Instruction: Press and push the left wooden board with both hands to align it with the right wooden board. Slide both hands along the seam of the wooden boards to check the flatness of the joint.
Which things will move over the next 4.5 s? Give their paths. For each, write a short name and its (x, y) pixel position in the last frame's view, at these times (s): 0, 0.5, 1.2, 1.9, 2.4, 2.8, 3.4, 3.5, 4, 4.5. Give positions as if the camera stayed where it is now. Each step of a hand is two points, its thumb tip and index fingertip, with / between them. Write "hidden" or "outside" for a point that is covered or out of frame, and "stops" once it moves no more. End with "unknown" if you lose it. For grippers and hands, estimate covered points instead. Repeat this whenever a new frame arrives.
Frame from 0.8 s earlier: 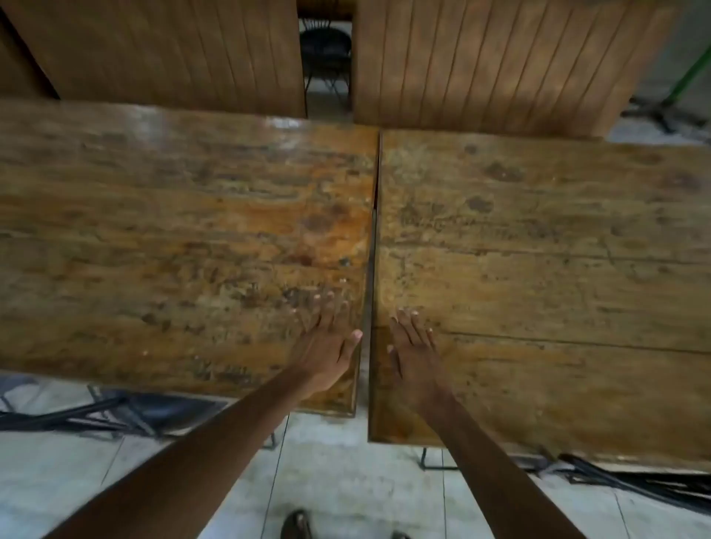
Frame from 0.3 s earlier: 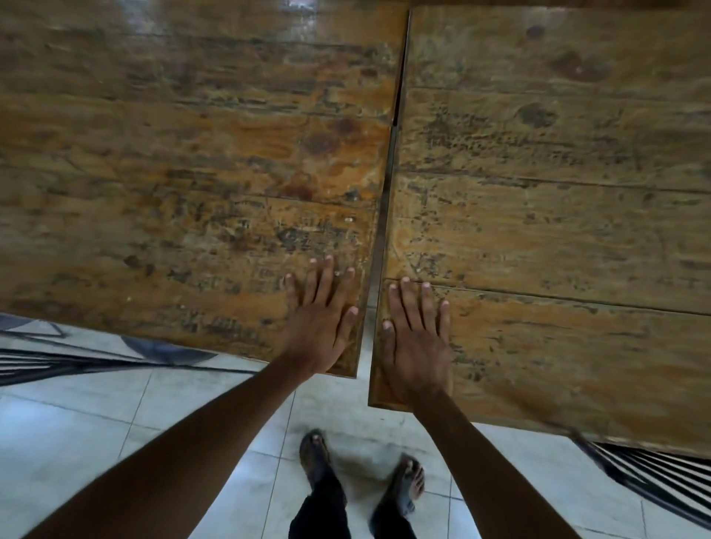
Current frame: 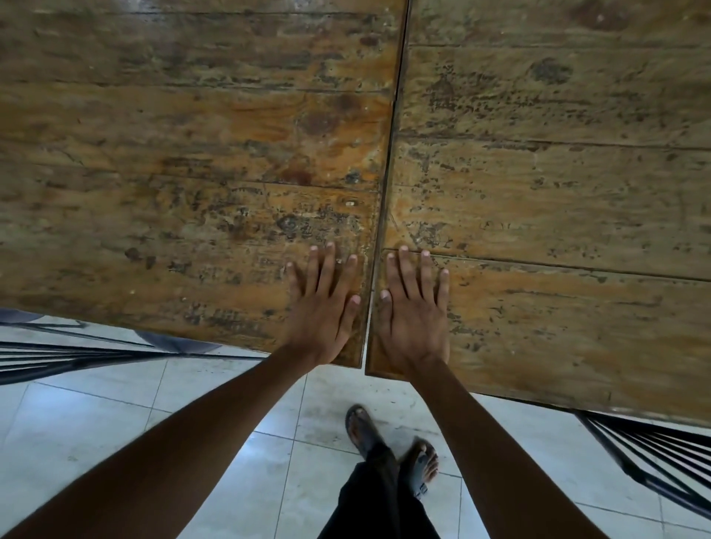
worn olive-brown wooden table: (561, 178) (552, 175) (369, 230) hidden hidden hidden hidden hidden hidden hidden
left hand: (356, 295)/(350, 258) (355, 293)/(350, 255) outside outside outside outside outside outside outside outside
right hand: (387, 291)/(397, 255) (383, 284)/(393, 248) outside/(42, 294) outside outside outside outside outside outside outside

